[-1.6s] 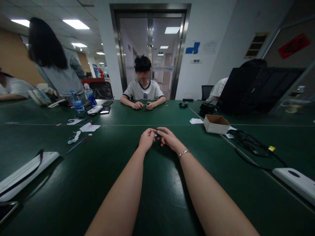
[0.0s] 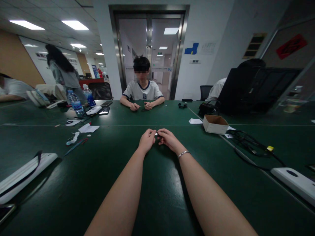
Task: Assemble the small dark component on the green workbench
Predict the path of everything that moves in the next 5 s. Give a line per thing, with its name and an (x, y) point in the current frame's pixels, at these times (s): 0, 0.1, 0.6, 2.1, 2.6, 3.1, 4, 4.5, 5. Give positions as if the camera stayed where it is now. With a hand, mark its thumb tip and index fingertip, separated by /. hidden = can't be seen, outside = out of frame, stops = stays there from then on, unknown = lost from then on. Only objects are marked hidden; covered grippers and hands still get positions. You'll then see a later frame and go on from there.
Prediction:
small dark component: (157, 135) (157, 135) (155, 130) hidden (225, 174) (158, 139) (160, 136) stops

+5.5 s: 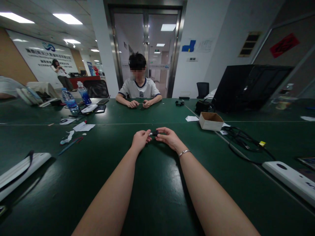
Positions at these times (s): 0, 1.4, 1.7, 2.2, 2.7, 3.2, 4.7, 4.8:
left hand: (150, 130)/(150, 136) (151, 131)/(151, 140) (151, 130)/(152, 141) (150, 130)/(152, 143) (152, 133)/(152, 138) (151, 131)/(152, 141) (152, 131)/(153, 137) (153, 132)/(153, 138)
right hand: (158, 137)/(158, 130) (156, 131)/(157, 132) (156, 132)/(157, 131) (157, 134)/(157, 130) (158, 130)/(158, 131) stops

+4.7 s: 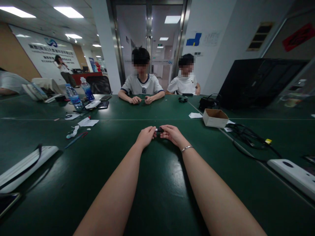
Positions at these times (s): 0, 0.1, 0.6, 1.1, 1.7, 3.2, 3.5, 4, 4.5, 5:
left hand: (155, 127)/(156, 133) (156, 128)/(156, 134) (154, 125)/(155, 135) (153, 124)/(155, 134) (153, 124)/(155, 133) (152, 124)/(154, 135) (154, 125)/(155, 133) (152, 125)/(153, 126) (154, 128)/(152, 126) (153, 129)/(155, 126)

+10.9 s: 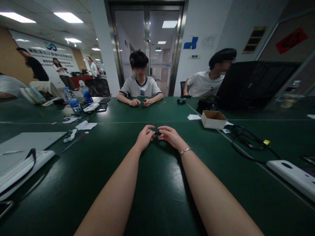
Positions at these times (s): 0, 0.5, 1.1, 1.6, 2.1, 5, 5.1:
small dark component: (157, 133) (157, 132) (157, 132) (157, 133) (157, 135) (150, 134) (150, 133)
left hand: (153, 131)/(154, 128) (154, 132)/(155, 128) (154, 131)/(156, 130) (153, 130)/(156, 130) (156, 133)/(154, 133) (149, 127)/(149, 134) (149, 126)/(148, 132)
right hand: (158, 131)/(158, 129) (158, 131)/(158, 129) (158, 131)/(158, 129) (158, 131)/(159, 129) (154, 140)/(155, 134) (209, 172)/(198, 160) (171, 155)/(166, 149)

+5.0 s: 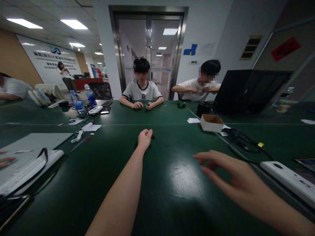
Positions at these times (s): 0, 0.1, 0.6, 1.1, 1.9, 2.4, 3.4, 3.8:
left hand: (152, 129)/(151, 135) (151, 129)/(151, 134) (155, 129)/(155, 135) (149, 128)/(151, 130) (154, 131)/(154, 130) (153, 132)/(155, 130) (153, 132)/(154, 132) (154, 131)/(154, 134)
right hand: (206, 169)/(196, 159) (173, 154)/(168, 149) (155, 136)/(156, 133) (157, 134)/(158, 132) (158, 133)/(159, 129) stops

